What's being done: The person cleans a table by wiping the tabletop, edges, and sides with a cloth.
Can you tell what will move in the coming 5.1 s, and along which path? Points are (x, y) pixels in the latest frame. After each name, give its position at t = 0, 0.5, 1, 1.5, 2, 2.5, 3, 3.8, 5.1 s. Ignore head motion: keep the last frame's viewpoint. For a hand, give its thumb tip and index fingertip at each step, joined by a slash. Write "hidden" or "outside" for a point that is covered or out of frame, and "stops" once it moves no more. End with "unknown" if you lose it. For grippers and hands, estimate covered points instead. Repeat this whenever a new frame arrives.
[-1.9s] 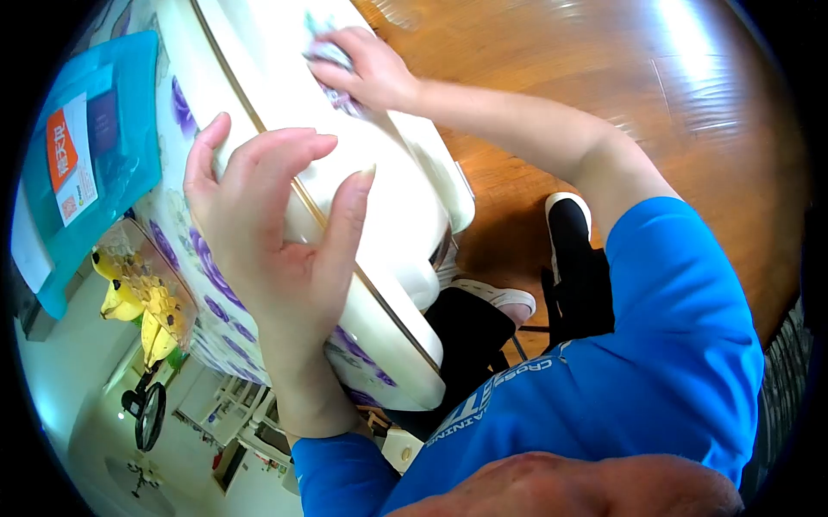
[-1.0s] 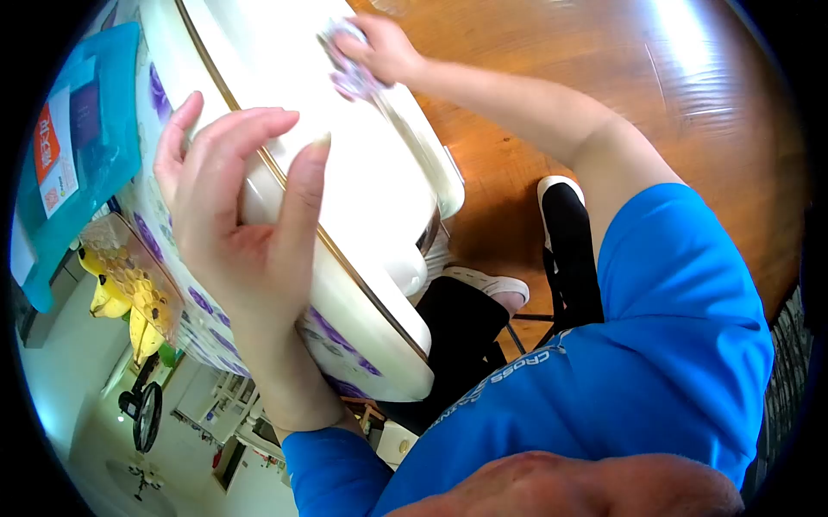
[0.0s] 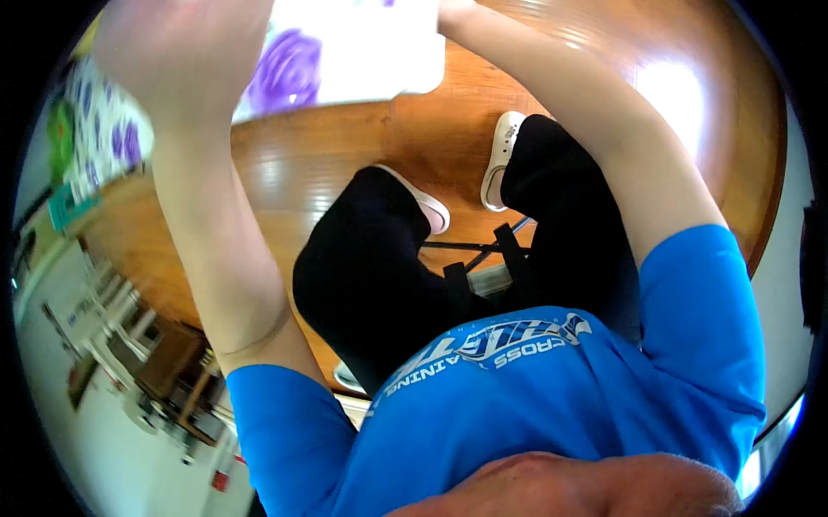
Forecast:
grey cloth with pink edging: (392, 16) (361, 88) (290, 186) (273, 155) (218, 126) (254, 115) (230, 121) (204, 131) (221, 123)
pale cloth with green edging: hidden hidden hidden (285, 159) (260, 139) (240, 125) hidden hidden hidden
right hand: outside (349, 93)/(347, 72) (256, 180)/(266, 158) (159, 128)/(141, 125) (169, 140)/(152, 110) (172, 131)/(155, 104) (172, 128)/(154, 108) (174, 131)/(155, 107) (177, 117)/(161, 99)

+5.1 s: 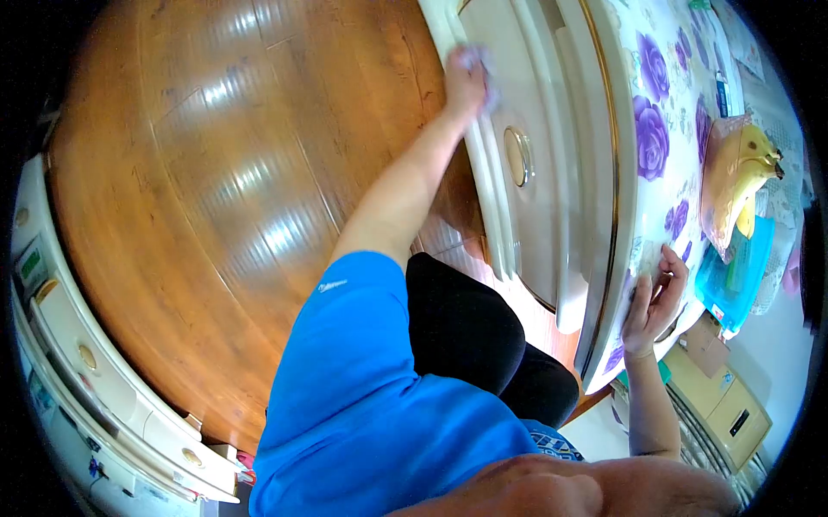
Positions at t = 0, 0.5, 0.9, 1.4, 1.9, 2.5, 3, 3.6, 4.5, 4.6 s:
grey cloth with pink edging: (481, 72) (535, 134) (548, 112) (568, 81) (552, 106) (540, 231) (503, 160) (484, 150) (486, 154) (493, 186)
pale cloth with green edging: hidden (520, 91) (523, 75) (529, 52) (536, 127) (537, 194) hidden hidden (456, 132) (464, 170)
left hand: (479, 61)/(480, 53) (531, 130)/(530, 94) unknown

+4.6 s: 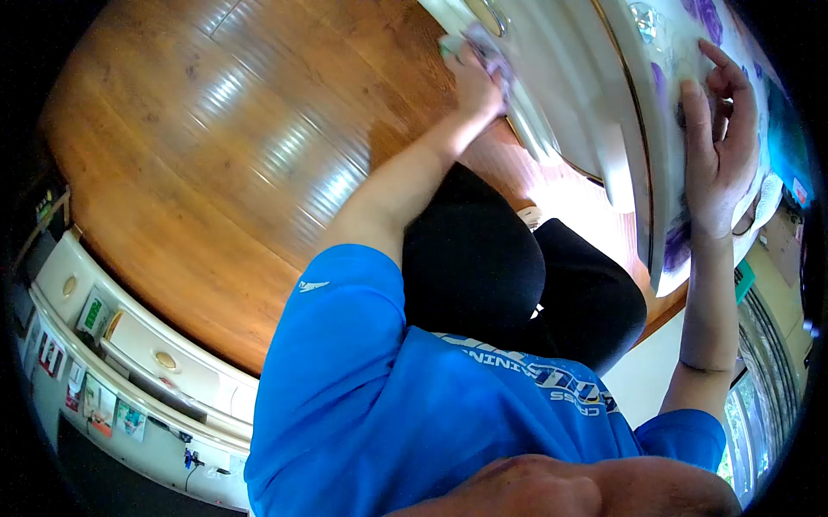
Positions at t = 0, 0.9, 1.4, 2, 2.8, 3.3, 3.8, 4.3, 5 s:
grey cloth with pink edging: (490, 54) (531, 125) (549, 199) (540, 125) (547, 137) (514, 175) (568, 295) (575, 300) (584, 384)
pale cloth with green edging: (450, 48) hidden hidden hidden hidden hidden hidden (555, 315) (571, 394)
left hand: (491, 70)/(466, 41) (553, 117)/(536, 83) (651, 268)/(663, 223) (606, 304)/(611, 288) (600, 315)/(610, 297) (589, 294)/(590, 275) (587, 288)/(586, 267) (578, 289)/(576, 277) (577, 414)/(615, 390)
right hand: (689, 85)/(699, 47) (715, 90)/(719, 69) (570, 191)/(557, 168) (553, 114)/(544, 115) (564, 138)/(555, 144) (530, 170)/(518, 164) (560, 269)/(560, 242) (606, 313)/(591, 268) (606, 388)/(584, 340)

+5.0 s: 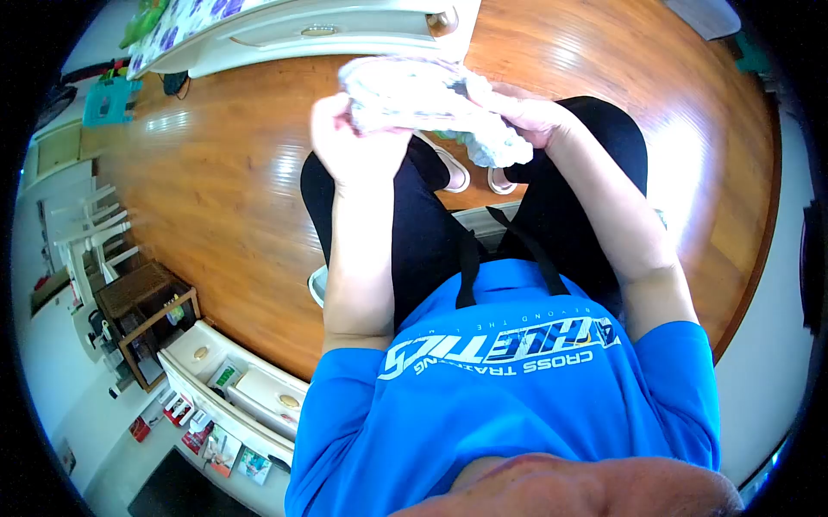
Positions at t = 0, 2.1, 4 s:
pale cloth with green edging: (485, 140) hidden outside

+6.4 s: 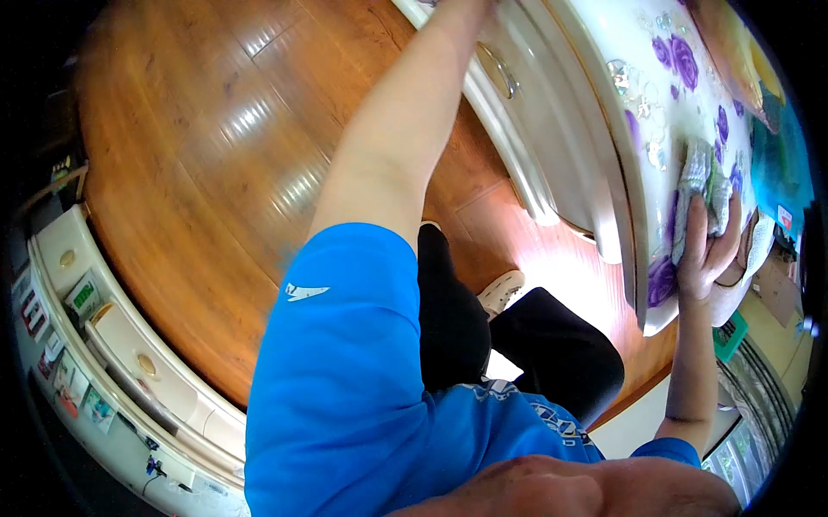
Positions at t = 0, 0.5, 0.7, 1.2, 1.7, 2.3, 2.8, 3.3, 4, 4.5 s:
grey cloth with pink edging: hidden (515, 99) (553, 179) (495, 119) (584, 182) (474, 129) (501, 185) (521, 232) (511, 228) (508, 225)
pale cloth with green edging: (702, 187) (703, 173) (701, 168) (700, 184) (689, 208) (674, 235) hidden hidden hidden hidden
left hand: outside (575, 92)/(532, 82) (593, 169)/(564, 153) (579, 140)/(564, 103) (596, 250)/(607, 238) (505, 137)/(497, 118) unknown
right hand: (696, 195)/(722, 181) (695, 189)/(721, 176) (696, 181)/(723, 171) (697, 183)/(722, 171) (689, 199)/(715, 190) (699, 213)/(720, 188) unknown

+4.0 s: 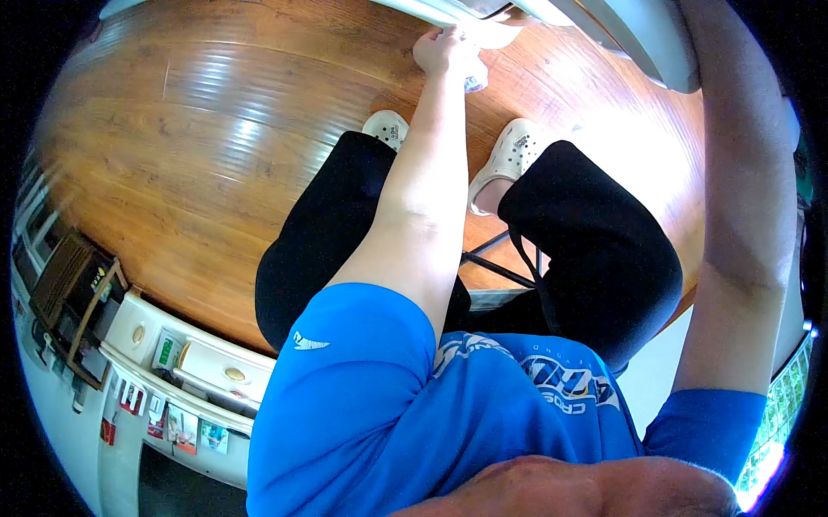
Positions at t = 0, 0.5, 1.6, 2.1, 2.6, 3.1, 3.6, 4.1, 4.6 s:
grey cloth with pink edging: (474, 74) (475, 74) (455, 34) (440, 55) (412, 100) (551, 240) (515, 244) (534, 299) (548, 346)
pale cloth with green edging: hidden hidden hidden hidden hidden (678, 263) (640, 212) (631, 276) (584, 276)
left hand: (451, 34)/(454, 29) (443, 34)/(453, 25) (474, 24)/(456, 18) unknown

